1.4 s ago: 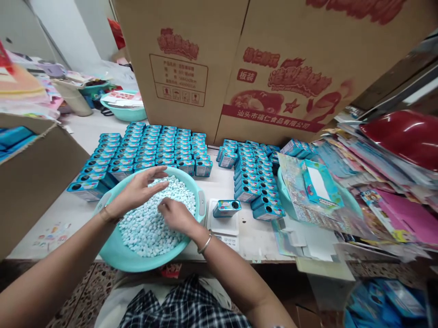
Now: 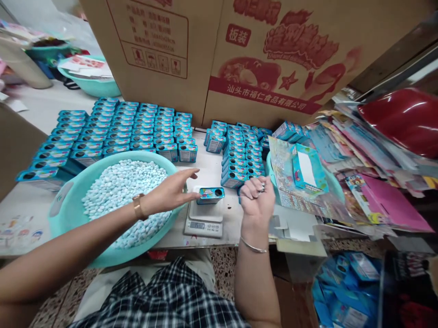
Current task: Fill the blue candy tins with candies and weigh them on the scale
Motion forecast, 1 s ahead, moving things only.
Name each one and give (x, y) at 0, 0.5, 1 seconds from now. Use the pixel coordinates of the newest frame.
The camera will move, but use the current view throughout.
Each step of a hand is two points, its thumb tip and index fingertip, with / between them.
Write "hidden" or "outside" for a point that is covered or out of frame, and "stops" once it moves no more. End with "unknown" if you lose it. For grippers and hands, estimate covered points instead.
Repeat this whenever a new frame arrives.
left hand: (201, 196)/(201, 171) (196, 185)/(209, 177) (206, 191)/(214, 178)
right hand: (268, 173)/(264, 184) (279, 203)/(279, 212) (240, 183)/(234, 191)

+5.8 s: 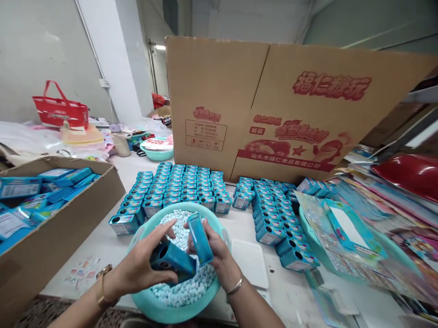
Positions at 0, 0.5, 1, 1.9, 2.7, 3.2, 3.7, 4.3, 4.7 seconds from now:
blue candy tin: (200, 239) (192, 242) (185, 236) (163, 236) (173, 228) (170, 231) (171, 231) (169, 230) (154, 246)
blue candy tin: (174, 260) (174, 267) (168, 256) (163, 246) (176, 237) (174, 242) (173, 243) (172, 242) (157, 264)
left hand: (173, 277)/(173, 219) (173, 288)/(175, 219) (161, 244)/(164, 221) (164, 252)/(166, 225) (179, 243)/(172, 222) (178, 242)/(169, 222) (179, 245)/(168, 224) (179, 245)/(166, 226) (164, 266)/(149, 240)

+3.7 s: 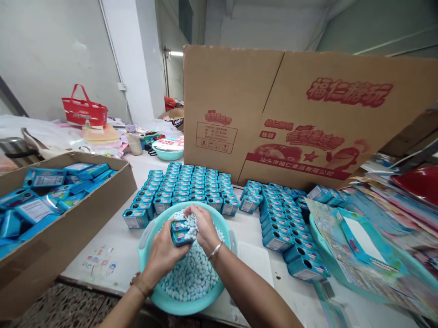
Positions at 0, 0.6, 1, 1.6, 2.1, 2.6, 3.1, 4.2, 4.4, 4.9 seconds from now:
blue candy tin: (181, 226) (180, 225) (166, 239) (172, 238) (186, 230) (189, 230) (179, 231) (177, 237) (182, 236) (208, 227)
blue candy tin: (183, 238) (182, 237) (168, 255) (172, 251) (188, 242) (191, 243) (180, 245) (176, 252) (182, 250) (210, 241)
left hand: (188, 240)/(179, 220) (189, 240)/(177, 221) (175, 258)/(161, 232) (174, 257)/(168, 231) (193, 246)/(184, 224) (195, 247)/(185, 224) (187, 250)/(177, 224) (182, 258)/(173, 230) (188, 256)/(177, 230) (217, 247)/(207, 221)
right hand: (191, 203)/(187, 211) (190, 199)/(180, 211) (197, 236)/(199, 224) (186, 242)/(189, 243) (203, 208)/(202, 209) (197, 211)/(196, 213) (206, 211)/(204, 215) (204, 221)/(205, 225) (210, 214)/(209, 219) (240, 202)/(236, 205)

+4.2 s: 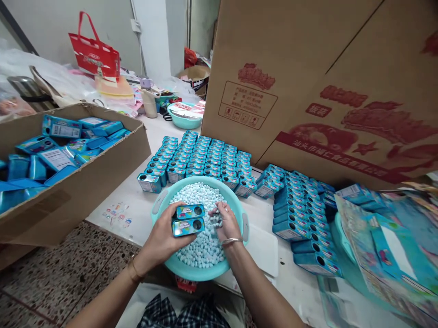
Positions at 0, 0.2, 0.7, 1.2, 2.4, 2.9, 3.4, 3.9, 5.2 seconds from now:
blue candy tin: (190, 211) (194, 211) (224, 209) (275, 239) (272, 239) (272, 239) (272, 239) (274, 238) (281, 238)
blue candy tin: (188, 226) (194, 225) (224, 223) (281, 259) (256, 313) (214, 227) stops
left hand: (194, 233)/(186, 204) (199, 232)/(190, 204) (232, 231)/(225, 203) (298, 268)/(271, 233) (266, 318)/(258, 272) (228, 226)/(216, 209) (268, 262)/(256, 219) (281, 251)/(269, 217) (270, 230)/(276, 208)
right hand: (219, 200)/(219, 204) (226, 193)/(224, 199) (266, 189)/(261, 191) (348, 236)/(346, 240) (340, 256)/(340, 259) (329, 236)/(327, 239) (316, 214)/(311, 218) (312, 213)/(304, 217) (328, 227)/(320, 230)

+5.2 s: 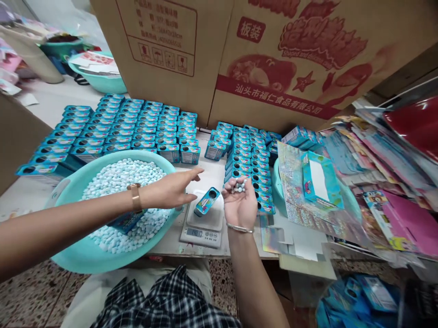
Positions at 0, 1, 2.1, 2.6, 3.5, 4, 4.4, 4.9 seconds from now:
blue candy tin: (206, 201) (207, 200) (207, 202) (207, 202) (207, 202) (213, 195) (204, 203) (204, 203)
left hand: (194, 197)/(204, 171) (205, 208)/(213, 193) (194, 201)/(198, 195) (197, 254)/(209, 251) (213, 228)/(225, 221) (212, 192)/(214, 174) (196, 198)/(193, 179) (117, 232)/(108, 210)
right hand: (248, 178)/(241, 183) (219, 183)/(218, 178) (247, 218)/(245, 216) (229, 201)/(230, 198) (234, 206)/(233, 209) (240, 181)/(238, 184) (233, 177)/(226, 181) (246, 191)/(251, 189)

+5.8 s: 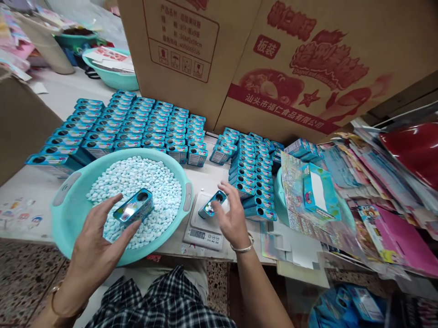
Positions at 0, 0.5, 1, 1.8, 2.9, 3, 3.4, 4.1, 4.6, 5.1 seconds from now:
blue candy tin: (213, 204) (205, 210) (208, 205) hidden (217, 203) (219, 202) (221, 201) (219, 210) stops
blue candy tin: (134, 207) (134, 207) (134, 207) (109, 201) (105, 210) (105, 210) (105, 210) (105, 210) (105, 210) hidden
left hand: (136, 219)/(124, 195) (130, 221)/(121, 197) (132, 220)/(119, 195) (117, 205)/(104, 188) (217, 214)/(213, 187) (219, 211)/(215, 185) (219, 207)/(216, 184) (206, 205)/(198, 179) (207, 207)/(200, 182) (212, 206)/(218, 213)
right hand: (217, 198)/(219, 184) (207, 195)/(203, 194) (225, 167)/(218, 169) (149, 178)/(145, 183) (248, 169)/(244, 176) (249, 170)/(242, 176) (250, 169)/(239, 177) (250, 169)/(243, 177) (250, 169)/(242, 177) (274, 194)/(270, 200)

